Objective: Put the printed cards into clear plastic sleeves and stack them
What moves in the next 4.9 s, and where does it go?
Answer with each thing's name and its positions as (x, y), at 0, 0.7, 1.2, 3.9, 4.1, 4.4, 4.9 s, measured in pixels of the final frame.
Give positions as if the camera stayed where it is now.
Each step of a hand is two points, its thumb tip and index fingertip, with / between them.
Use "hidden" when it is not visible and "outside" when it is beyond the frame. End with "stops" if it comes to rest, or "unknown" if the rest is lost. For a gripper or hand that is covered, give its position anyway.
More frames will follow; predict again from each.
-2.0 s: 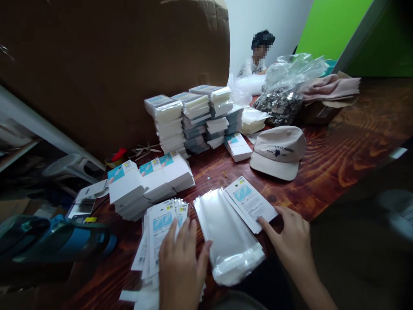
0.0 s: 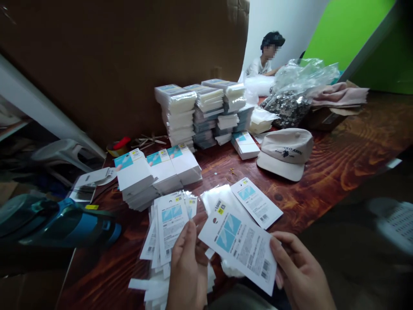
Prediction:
white and blue printed card: (240, 246) (252, 254) (259, 267) (241, 221) (249, 219) (221, 228) (219, 226)
clear plastic sleeve: (226, 241) (226, 247) (232, 257) (234, 212) (240, 209) (212, 223) (216, 224)
left hand: (194, 220)/(204, 215) (199, 233)/(208, 233) (207, 238)/(208, 231) unknown
right hand: (271, 242)/(267, 239) (274, 231)/(270, 234) (267, 231)/(267, 239) (273, 226)/(275, 225) (276, 225)/(278, 223) (255, 238)/(252, 234) (252, 238)/(249, 243)

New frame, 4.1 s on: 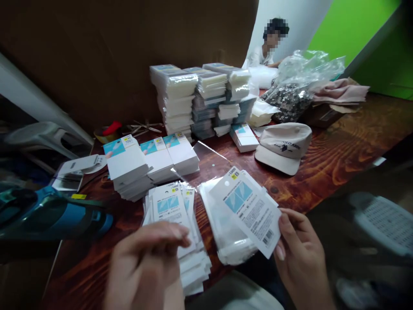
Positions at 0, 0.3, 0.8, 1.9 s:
white and blue printed card: (249, 210) (222, 218) (218, 217) (172, 220)
clear plastic sleeve: (240, 200) (213, 215) (215, 216) (172, 222)
right hand: (277, 216)/(277, 214) (256, 229)/(251, 225) (250, 228)/(247, 233) (261, 206)/(274, 195)

